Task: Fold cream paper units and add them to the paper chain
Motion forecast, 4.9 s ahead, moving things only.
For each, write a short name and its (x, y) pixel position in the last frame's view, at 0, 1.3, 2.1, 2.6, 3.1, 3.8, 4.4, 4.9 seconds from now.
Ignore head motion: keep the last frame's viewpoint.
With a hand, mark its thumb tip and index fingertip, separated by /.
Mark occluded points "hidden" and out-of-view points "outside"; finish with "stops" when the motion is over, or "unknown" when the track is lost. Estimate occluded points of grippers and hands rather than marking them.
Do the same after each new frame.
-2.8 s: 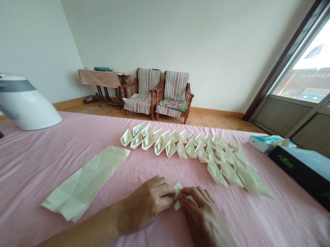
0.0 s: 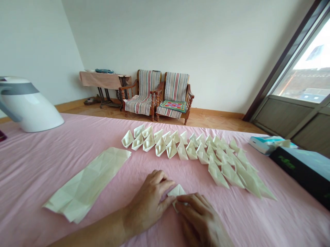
cream folded paper boat: (177, 196) (181, 201) (180, 198) (180, 197) (180, 186) (178, 180) (179, 192) (179, 192)
left hand: (176, 197)/(180, 191) (181, 196)/(184, 200) (169, 188)/(171, 193) (174, 196)/(177, 197) (168, 178)/(168, 184) (162, 171)/(161, 178) (165, 184)/(162, 188) (162, 186)/(168, 186)
right hand: (186, 214)/(173, 211) (189, 200)/(183, 201) (194, 194)/(191, 201) (190, 198)/(186, 201) (197, 192)/(193, 195) (202, 190)/(200, 193) (197, 193)/(198, 198) (195, 194)/(195, 196)

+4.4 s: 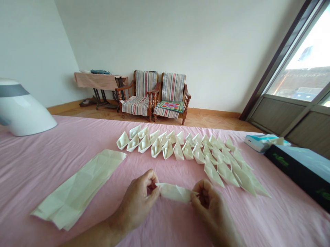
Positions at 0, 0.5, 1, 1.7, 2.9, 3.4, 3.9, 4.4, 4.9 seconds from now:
cream folded paper boat: (174, 193) (174, 193) (176, 194) (175, 193) (174, 192) (174, 194) (175, 195) (175, 192) (174, 203)
left hand: (160, 186)/(157, 190) (157, 188)/(163, 187) (167, 203)/(175, 199) (167, 206)/(172, 202) (169, 208)/(172, 208) (166, 207)/(167, 210) (163, 201)/(166, 205) (169, 195)/(167, 202) (174, 200)/(170, 211)
right hand: (192, 194)/(193, 199) (191, 195)/(190, 196) (191, 195)/(190, 195) (190, 211)/(176, 200) (191, 218)/(175, 205) (188, 216)/(177, 204) (195, 210)/(187, 206) (187, 204)/(181, 196) (181, 204)/(175, 208)

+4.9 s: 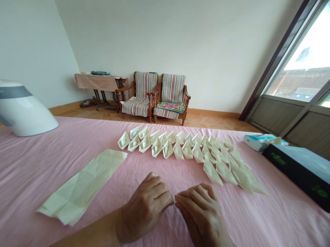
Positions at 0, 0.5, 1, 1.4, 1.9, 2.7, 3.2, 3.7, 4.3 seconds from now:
cream folded paper boat: (174, 200) (175, 193) (173, 189) (178, 195) (178, 192) (174, 197) (174, 201) stops
left hand: (174, 197)/(170, 207) (168, 185)/(162, 195) (165, 178)/(158, 189) (171, 193)/(169, 189) (166, 190)/(172, 186) (165, 191)/(171, 199) (167, 195)/(169, 207) (167, 196)/(166, 207) (165, 196)/(167, 204)
right hand: (181, 200)/(175, 205) (191, 193)/(187, 201) (189, 198)/(184, 182) (194, 192)/(189, 195) (189, 199)/(198, 220) (190, 200)/(181, 192) (182, 203)/(171, 203) (183, 202)/(178, 206) (191, 202)/(183, 195)

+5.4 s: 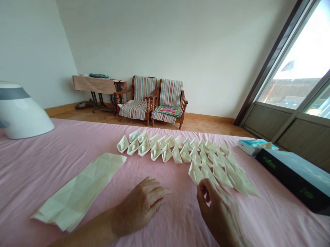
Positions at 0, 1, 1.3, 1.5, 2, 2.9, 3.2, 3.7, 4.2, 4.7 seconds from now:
left hand: (165, 199)/(173, 196) (158, 199)/(159, 209) (159, 197)/(160, 209) (157, 198)/(160, 209) (159, 195)/(163, 205) (159, 193)/(163, 201) (159, 194)/(162, 202) (158, 194)/(162, 201) (145, 182)/(148, 186) (107, 185)/(109, 165)
right hand: (201, 188)/(202, 196) (178, 215)/(180, 227) (184, 207)/(186, 218) (196, 193)/(198, 202) (193, 197)/(192, 206) (186, 200)/(188, 209) (187, 199)/(189, 208) stops

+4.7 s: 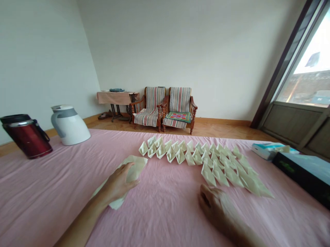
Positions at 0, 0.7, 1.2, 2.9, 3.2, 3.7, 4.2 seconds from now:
creased cream paper sheet: (122, 178) (125, 176) (126, 174) (175, 210) (176, 208) (175, 209) (178, 205)
left hand: (136, 179)/(136, 164) (136, 172)/(133, 180) (132, 169)/(127, 180) (136, 173)/(137, 164) (131, 175)/(134, 166) (129, 172)/(136, 161) (153, 199)/(170, 184)
right hand: (202, 195)/(205, 203) (202, 194)/(205, 203) (202, 194)/(206, 203) (202, 208)/(195, 212) (206, 209)/(196, 213) (208, 207)/(196, 209) (205, 198)/(197, 193)

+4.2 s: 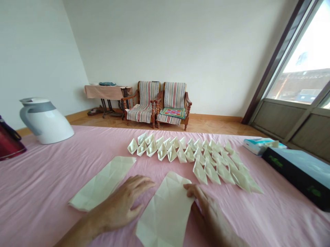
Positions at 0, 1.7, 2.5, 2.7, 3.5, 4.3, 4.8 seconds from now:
creased cream paper sheet: (167, 209) (172, 197) (167, 199) (164, 198) (163, 202) stops
right hand: (196, 200)/(188, 194) (181, 207)/(182, 199) (178, 202)/(180, 191) (176, 204)/(178, 191) (178, 211)/(174, 196) (179, 206)/(176, 195) (179, 206)/(175, 195)

